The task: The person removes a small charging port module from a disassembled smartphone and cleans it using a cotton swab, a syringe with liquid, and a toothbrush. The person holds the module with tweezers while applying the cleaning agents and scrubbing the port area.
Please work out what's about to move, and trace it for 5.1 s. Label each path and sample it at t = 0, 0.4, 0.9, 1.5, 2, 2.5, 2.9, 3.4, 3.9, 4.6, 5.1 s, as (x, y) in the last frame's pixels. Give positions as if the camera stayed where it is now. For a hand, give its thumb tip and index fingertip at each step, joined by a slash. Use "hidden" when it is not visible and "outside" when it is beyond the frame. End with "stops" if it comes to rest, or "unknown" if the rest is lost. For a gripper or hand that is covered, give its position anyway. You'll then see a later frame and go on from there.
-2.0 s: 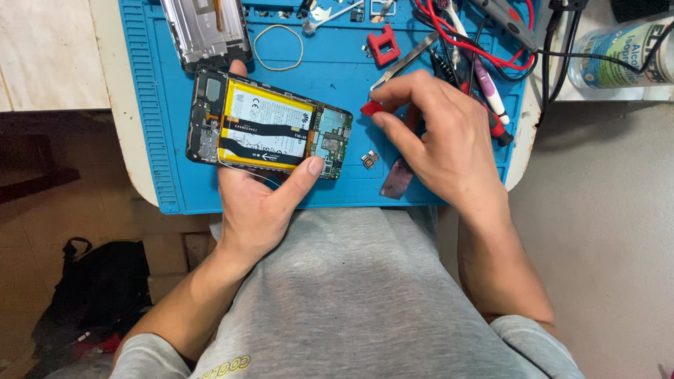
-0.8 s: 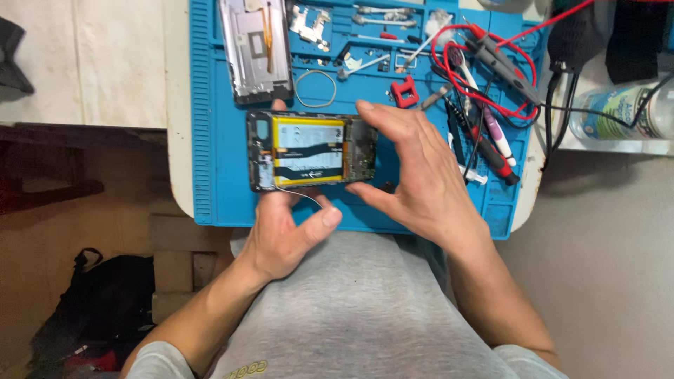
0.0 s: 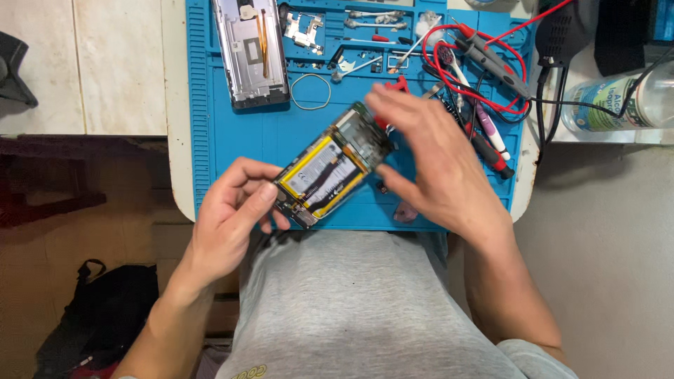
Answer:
opened smartphone with yellow-edged battery: (331, 168) (320, 155) (323, 146) (327, 149) (334, 149) (338, 146) (340, 140) stops
curved metal tweezers: (418, 100) (418, 100) (418, 100) (418, 100) hidden hidden hidden hidden hidden hidden (424, 200)
small phone module: (384, 186) (384, 186) (384, 186) (384, 186) (384, 186) (384, 186) (384, 186) (382, 193) (383, 218) (380, 237) (376, 234)
left hand: (271, 188)/(280, 179) (280, 196)/(281, 185) (288, 192)/(285, 179) (296, 207)/(287, 180) (308, 205)/(292, 181) (317, 203)/(305, 175) (319, 202)/(316, 171) (357, 195)/(358, 178) (373, 222)/(370, 208) (372, 246)/(364, 228) (373, 247)/(365, 219)
right hand: (379, 167)/(373, 103) (412, 153)/(421, 97) (410, 137)/(410, 113) (400, 123)/(403, 115) (396, 122)/(402, 114) (427, 124)/(437, 129) (385, 193)/(401, 160) (380, 200)/(391, 188) (389, 217)/(395, 219) (386, 247)/(400, 226) (388, 235)/(392, 230)

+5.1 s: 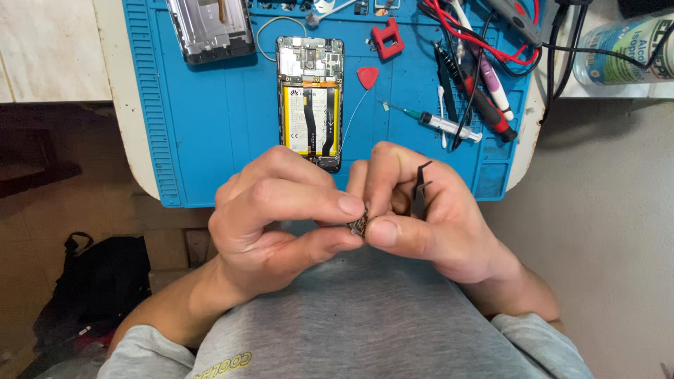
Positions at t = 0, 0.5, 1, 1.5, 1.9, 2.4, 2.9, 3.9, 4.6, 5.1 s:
curved metal tweezers: (419, 189) (435, 205) (448, 226) (464, 236) (459, 232) (462, 233) (455, 227) (443, 215) (418, 217) (383, 224)
small phone module: (358, 224) (361, 231) (362, 229) (367, 232) (364, 218) (362, 214) (354, 199) (352, 201) (347, 198) (349, 205)
left hand: (356, 237)/(346, 205) (352, 245)/(346, 208) (340, 227)/(344, 205) (346, 227)/(347, 208) (345, 232)/(353, 192) (352, 231)/(357, 189) (338, 197)/(347, 179) (350, 227)/(345, 182) (349, 223)/(331, 179) (349, 227)/(332, 183)
right hand: (373, 227)/(379, 216) (380, 249)/(384, 219) (360, 266)/(397, 217) (363, 271)/(398, 229) (353, 257)/(388, 223) (364, 239)/(381, 214) (357, 213)/(372, 203) (366, 219)/(374, 199) (390, 228)/(402, 212) (381, 233)/(390, 217)

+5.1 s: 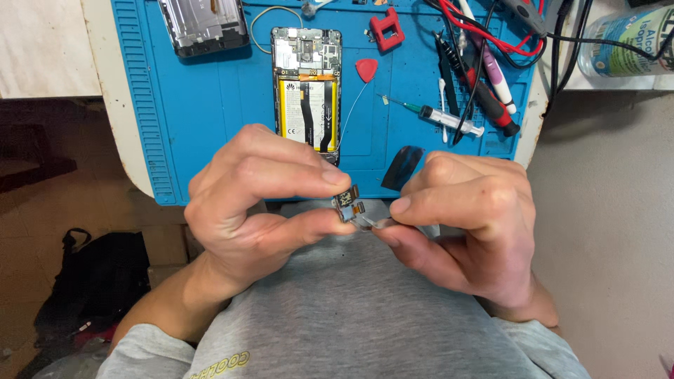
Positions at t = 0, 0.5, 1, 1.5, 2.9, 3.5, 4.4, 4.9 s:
curved metal tweezers: (383, 223) (380, 221) (377, 222) (381, 214) (411, 203) (406, 210) (406, 201) (410, 200)
small phone module: (349, 204) (343, 205) (346, 205) (350, 213) (356, 220) (354, 188) (362, 190) (360, 187)
left hand: (348, 227)/(331, 182) (344, 226)/(323, 190) (347, 222)/(329, 190) (352, 224)/(334, 196) (364, 246)/(335, 222) (353, 193)/(336, 185) (359, 196)/(340, 186) (360, 195)/(339, 187)
right hand: (381, 232)/(391, 215) (378, 230)/(389, 210) (375, 228)/(399, 202) (376, 222)/(391, 205) (375, 228)/(367, 202) (362, 189)/(369, 168) (366, 193)/(374, 169) (361, 185)/(369, 167)

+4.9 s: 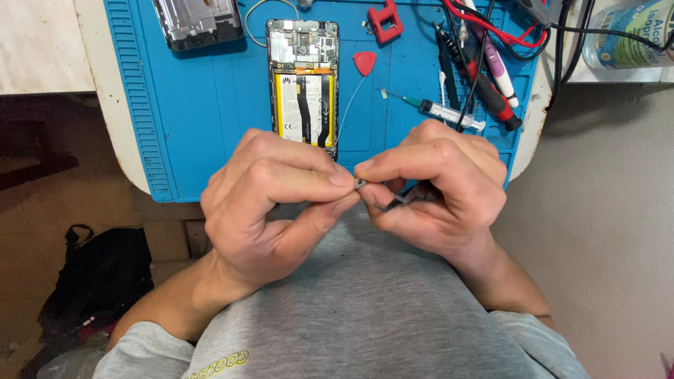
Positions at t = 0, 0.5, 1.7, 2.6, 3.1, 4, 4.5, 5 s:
curved metal tweezers: (411, 197) (406, 217) (387, 224) (382, 147) (381, 153) (391, 132) (404, 147) (366, 149)
small phone module: (359, 183) (363, 191) (342, 185) (351, 146) (346, 156) (324, 148) (330, 155) (329, 154)
left hand: (359, 192)/(337, 183) (360, 197)/(349, 193) (349, 201)/(337, 171) (354, 177)/(347, 128) (349, 167)/(346, 139) (335, 163)/(328, 129) (341, 168)/(334, 133) (341, 168)/(330, 131)
right hand: (360, 182)/(369, 163) (368, 175)/(375, 175) (352, 204)/(351, 186) (350, 155)/(367, 161) (352, 168)/(348, 159) (366, 135)/(366, 126) (375, 155)/(372, 140) (369, 154)/(362, 158)

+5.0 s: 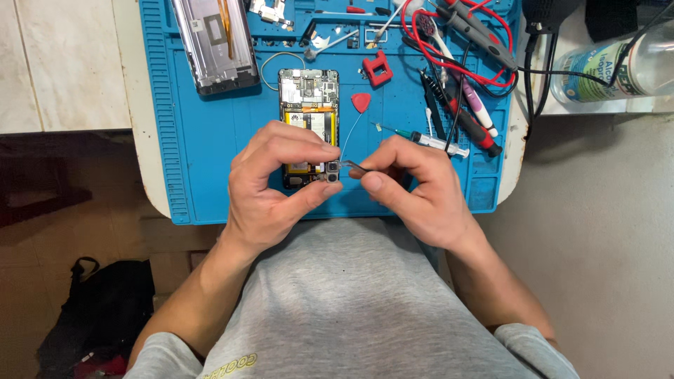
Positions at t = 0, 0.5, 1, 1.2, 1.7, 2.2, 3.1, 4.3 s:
curved metal tweezers: (363, 168) (360, 168) (361, 165) (376, 184) (361, 169) (331, 173) (290, 169) (283, 156)
small phone module: (332, 172) (334, 169) (336, 163) (354, 132) (390, 112) (382, 135) (363, 164) (356, 164)
left hand: (342, 184)/(332, 153) (344, 178)/(335, 149) (347, 175)/(335, 137) (352, 172)/(339, 129) (373, 199)/(345, 192) (317, 171)/(316, 198) (316, 164)/(313, 188) (327, 154)/(326, 181)
right hand: (366, 173)/(360, 177) (366, 170)/(362, 180) (364, 167)/(358, 176) (372, 160)/(368, 168) (373, 148)/(383, 157) (347, 162)/(352, 171) (338, 172)/(341, 177) (433, 123)/(447, 135)

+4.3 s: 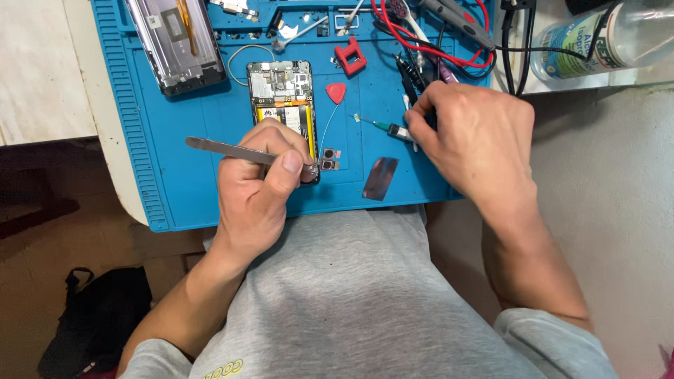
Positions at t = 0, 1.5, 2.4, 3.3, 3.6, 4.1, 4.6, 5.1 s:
white cotton swab: (410, 121) (353, 154) (351, 157) (349, 159) (347, 164) stops
syringe with green needle hub: (402, 133) (384, 158) hidden (382, 160) (379, 165) stops
right hand: (413, 110)/(427, 121) (357, 153)/(365, 149) (354, 159)/(361, 150) (351, 156)/(362, 154) (350, 162)/(360, 161) stops

